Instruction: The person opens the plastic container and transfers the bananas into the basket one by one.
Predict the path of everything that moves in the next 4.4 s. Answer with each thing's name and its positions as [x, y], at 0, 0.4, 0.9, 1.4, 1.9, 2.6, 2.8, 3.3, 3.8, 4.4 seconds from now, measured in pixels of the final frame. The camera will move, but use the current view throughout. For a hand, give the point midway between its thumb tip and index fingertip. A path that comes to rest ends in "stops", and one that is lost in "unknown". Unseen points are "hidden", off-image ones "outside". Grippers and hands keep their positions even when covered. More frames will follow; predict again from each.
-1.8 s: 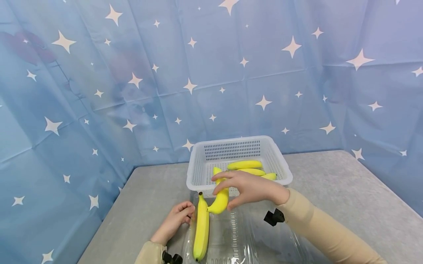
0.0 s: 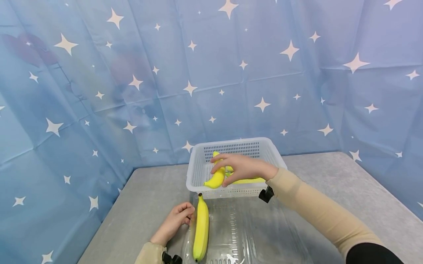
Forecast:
small yellow banana: [218, 172] [218, 168] [218, 166] [214, 159] [214, 158] [215, 160] [216, 159] [216, 162] [216, 170] [218, 176]
right hand: [223, 181] [223, 175] [222, 172] [218, 165] [218, 164] [218, 164] [219, 164] [220, 167] [220, 174] [224, 180]

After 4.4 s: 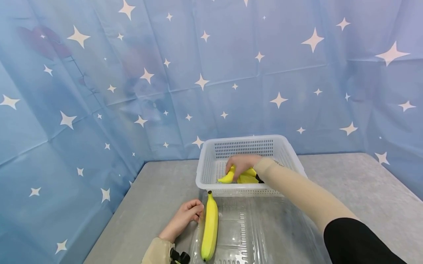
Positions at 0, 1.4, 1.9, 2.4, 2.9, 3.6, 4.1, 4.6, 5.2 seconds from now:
right hand: [235, 179] [233, 173] [231, 162] [227, 172] [219, 209] [217, 231] [218, 233] [218, 236] [218, 238]

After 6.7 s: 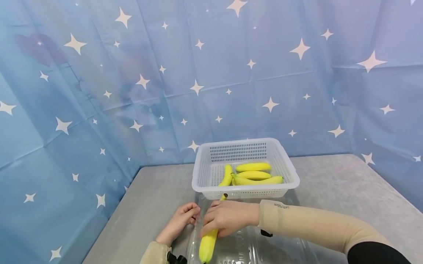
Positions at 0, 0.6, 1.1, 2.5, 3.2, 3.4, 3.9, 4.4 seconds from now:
large yellow banana with dark stem: [211, 230] [214, 226] [215, 225] [212, 207] [212, 199] [211, 196] [213, 191] [215, 186]
right hand: [212, 237] [214, 233] [215, 234] [211, 215] [211, 207] [211, 206] [213, 201] [215, 196]

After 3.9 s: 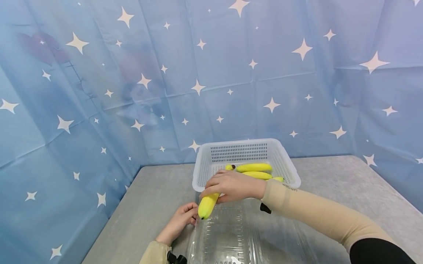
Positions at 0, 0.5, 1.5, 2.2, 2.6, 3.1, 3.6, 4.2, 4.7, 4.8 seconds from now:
large yellow banana with dark stem: [213, 191] [216, 187] [219, 175] [220, 171] [221, 168] [221, 162] [222, 161] [223, 158] stops
right hand: [213, 201] [215, 196] [219, 184] [219, 179] [221, 176] [221, 171] [222, 169] [223, 166] [223, 163] [223, 163]

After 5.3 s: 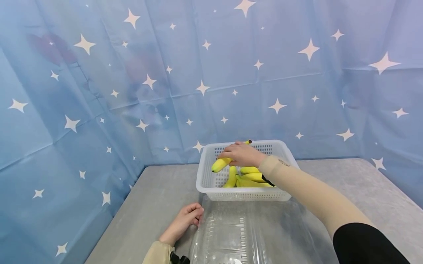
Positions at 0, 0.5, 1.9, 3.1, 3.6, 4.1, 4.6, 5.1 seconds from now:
large yellow banana with dark stem: [229, 156] [229, 159] [228, 165] [225, 170] stops
right hand: [230, 163] [229, 166] [229, 172] [230, 172] [228, 161] [234, 155] [249, 164] [269, 166]

